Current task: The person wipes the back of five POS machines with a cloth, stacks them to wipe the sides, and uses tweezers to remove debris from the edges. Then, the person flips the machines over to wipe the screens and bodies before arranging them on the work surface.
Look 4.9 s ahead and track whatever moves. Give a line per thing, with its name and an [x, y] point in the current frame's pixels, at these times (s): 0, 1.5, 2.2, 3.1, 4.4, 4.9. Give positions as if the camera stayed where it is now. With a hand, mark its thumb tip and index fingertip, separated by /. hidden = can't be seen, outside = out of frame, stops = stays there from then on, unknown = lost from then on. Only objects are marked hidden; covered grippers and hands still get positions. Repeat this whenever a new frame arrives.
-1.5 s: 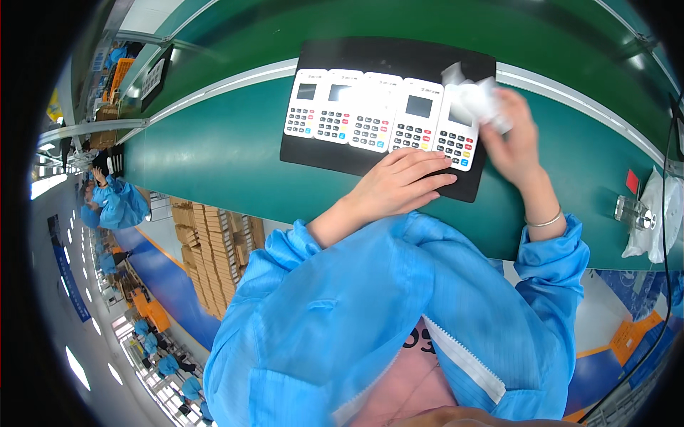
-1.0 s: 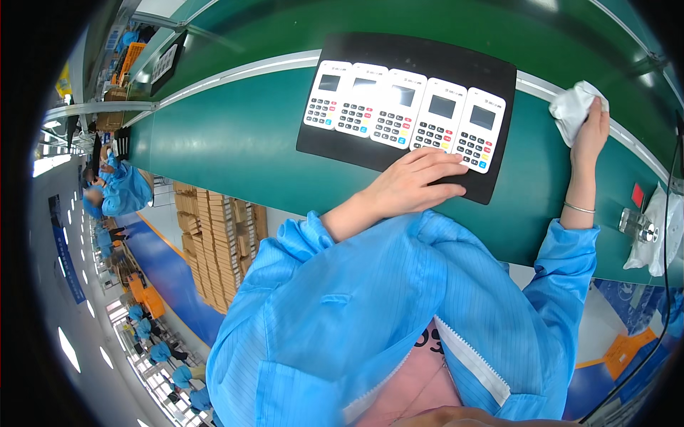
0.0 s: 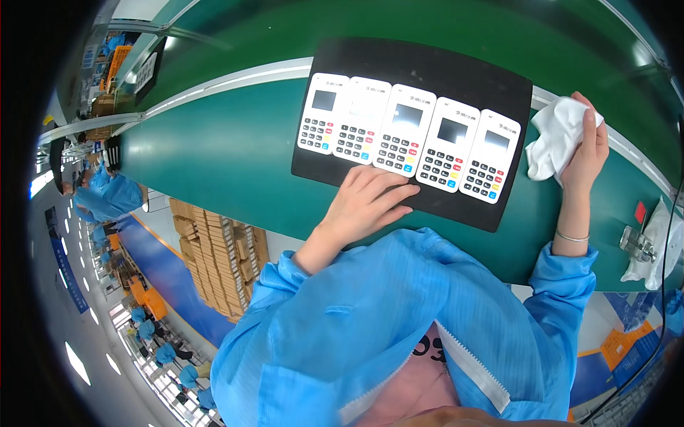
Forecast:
white wiping cloth: [556, 139] [575, 148] [513, 118] [555, 121] [508, 112] [507, 80]
left hand: [404, 212]/[412, 191] [411, 216]/[420, 193] [417, 217]/[425, 196] [414, 215]/[422, 194] [499, 115]/[512, 78] [475, 43]/[488, 52]
right hand: [578, 107]/[566, 98] [609, 159]/[606, 152] [462, 130]/[450, 114] [580, 104]/[573, 93] [527, 83]/[518, 75] [556, 75]/[546, 65]

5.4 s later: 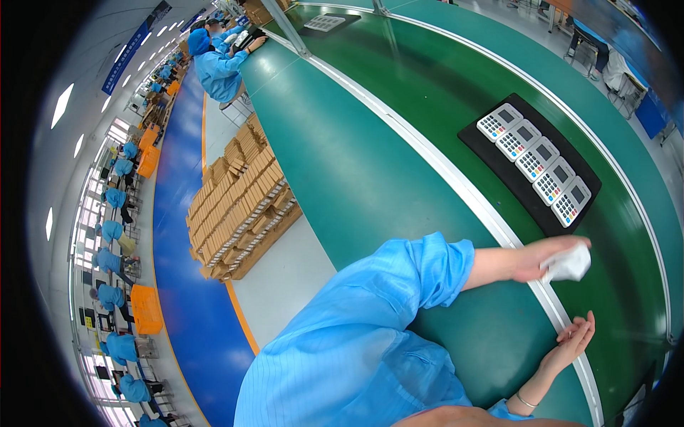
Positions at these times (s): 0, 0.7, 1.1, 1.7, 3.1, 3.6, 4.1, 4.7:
white wiping cloth: [568, 264] [558, 325] [562, 339] [583, 332] [557, 284] outside [546, 399] [540, 413]
left hand: [571, 244]/[585, 248] [562, 321]/[583, 311] [577, 309]/[583, 306] [584, 303]/[589, 301] [549, 250]/[560, 232] [537, 402]/[536, 405] [558, 371]/[572, 373] [550, 414]/[571, 396]
right hand: [587, 321]/[588, 308] [555, 324]/[562, 312] [585, 349]/[580, 326] [599, 356]/[600, 342] [569, 355]/[580, 339] [575, 359]/[581, 344] [569, 376]/[578, 356] [581, 387]/[584, 373]

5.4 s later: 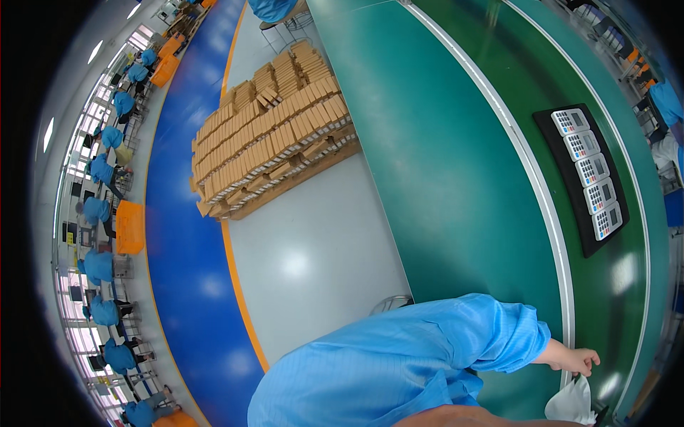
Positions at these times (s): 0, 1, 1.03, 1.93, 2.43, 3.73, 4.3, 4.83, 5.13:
white wiping cloth: [572, 404] [572, 402] [573, 409] [541, 426] stops
black foam mat: hidden [638, 352] [638, 352] [638, 352] [627, 370] [544, 302] [528, 302] stops
set of five grey-backed POS machines: hidden [633, 363] [633, 363] [633, 363] [623, 379] [523, 309] [506, 298] [505, 303] [512, 315]
left hand: [583, 377]/[594, 366] [568, 351]/[571, 350] [571, 346]/[574, 345] [560, 316]/[562, 319] [550, 320]/[553, 324] [471, 225]/[482, 205] [466, 312]/[522, 276] [458, 306]/[511, 283] [455, 281]/[495, 234]
right hand: [592, 412]/[595, 411] [579, 416]/[586, 398] [580, 423]/[586, 405] [598, 382]/[601, 392] [591, 389]/[586, 402] [492, 361]/[536, 373] [496, 377]/[536, 382] [483, 367]/[529, 372] [508, 381]/[532, 379]

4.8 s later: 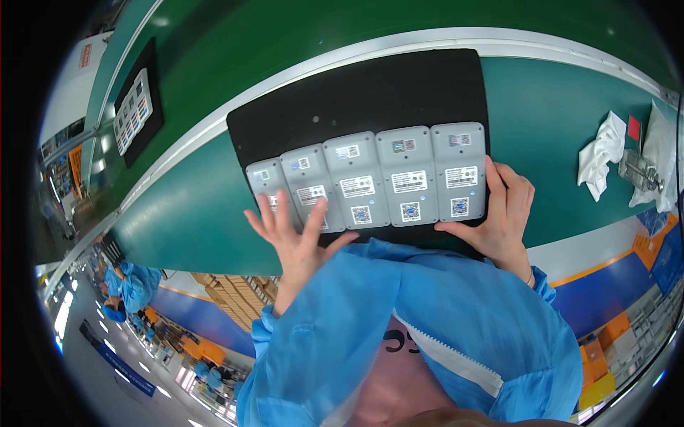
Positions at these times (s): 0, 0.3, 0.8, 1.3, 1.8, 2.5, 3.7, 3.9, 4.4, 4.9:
black foam mat: [363, 147] [363, 147] [368, 150] [369, 156] [362, 148] [372, 136] stops
set of five grey-backed POS machines: [357, 181] [376, 176] [383, 178] [377, 173] [353, 164] [370, 161] [375, 171] [379, 158] [386, 220] [388, 216]
left hand: [350, 234]/[320, 194] [325, 229]/[266, 203] [255, 264]/[257, 195] [242, 262]/[246, 196] [231, 249]/[241, 187] [325, 218]/[295, 170] [373, 235]/[307, 157] [337, 196]/[328, 133] [331, 255]/[340, 156] [332, 237]/[339, 154]
right hand: [439, 224]/[488, 160] [474, 208]/[505, 153] [519, 91]/[516, 77] [511, 98]/[504, 73] [495, 109]/[490, 83] [437, 209]/[448, 151] [397, 192]/[418, 113] [377, 199]/[395, 127] [377, 221]/[422, 169] [380, 210]/[415, 160]

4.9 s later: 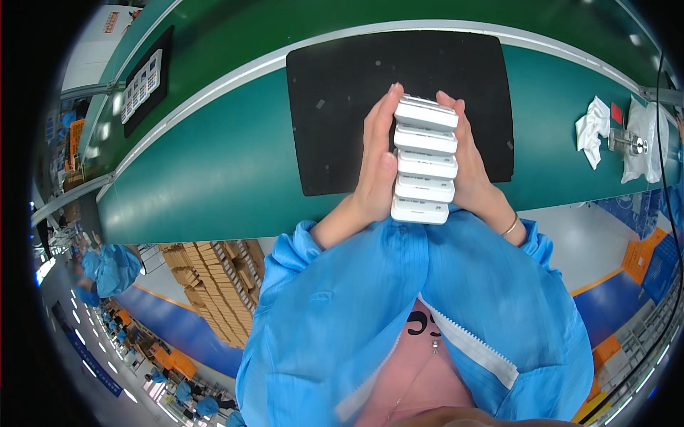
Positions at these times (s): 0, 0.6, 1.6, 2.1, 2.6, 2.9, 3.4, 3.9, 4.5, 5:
set of five grey-backed POS machines: [425, 162] [426, 164] [394, 134] [443, 134] [459, 131] [462, 130] [461, 125] [459, 139] [470, 131] [489, 103]
small red and grey sanding block: [617, 113] [617, 113] [617, 113] [615, 117] [614, 119] [615, 109] [465, 150] [430, 118] [460, 109] [390, 154]
left hand: [385, 156]/[393, 94] [401, 184]/[388, 96] [404, 159]/[413, 128] [435, 163]/[416, 80] [445, 164]/[428, 74] [450, 165]/[434, 72] [451, 162]/[437, 70] [452, 161]/[451, 76] [454, 160]/[460, 81] [453, 163]/[464, 92]
right hand: [410, 170]/[458, 99] [409, 171]/[456, 102] [560, 118]/[564, 113] [614, 100]/[612, 99] [618, 108]/[617, 105] [621, 100]/[621, 96] [463, 147]/[468, 121] [427, 114]/[435, 97] [447, 98]/[457, 81] [416, 134]/[413, 123]

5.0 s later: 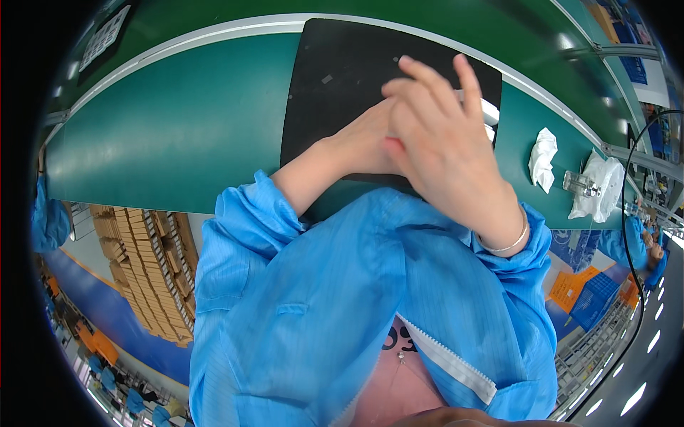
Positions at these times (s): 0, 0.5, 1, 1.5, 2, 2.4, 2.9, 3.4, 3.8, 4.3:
set of five grey-backed POS machines: [479, 125] [487, 127] [439, 151] [420, 166] [374, 148] [329, 126] [344, 116] [344, 113] [347, 118] [357, 121]
small red and grey sanding block: [393, 144] [405, 151] [522, 151] [562, 155] stops
left hand: [426, 171]/[461, 108] [423, 169]/[455, 118] [417, 169]/[447, 100] [403, 173]/[431, 97] [342, 139]/[364, 77] [249, 92]/[269, 66] [292, 90]/[295, 57] [331, 120]/[296, 65] [333, 125]/[293, 67] [347, 129]/[311, 66]
right hand: [411, 134]/[416, 122] [405, 141]/[412, 128] [566, 139]/[577, 135] [406, 180]/[455, 107] [391, 163]/[425, 86] [359, 168]/[374, 84] [360, 163]/[387, 82] [356, 138]/[389, 71] [376, 145]/[388, 73] [397, 158]/[403, 91]

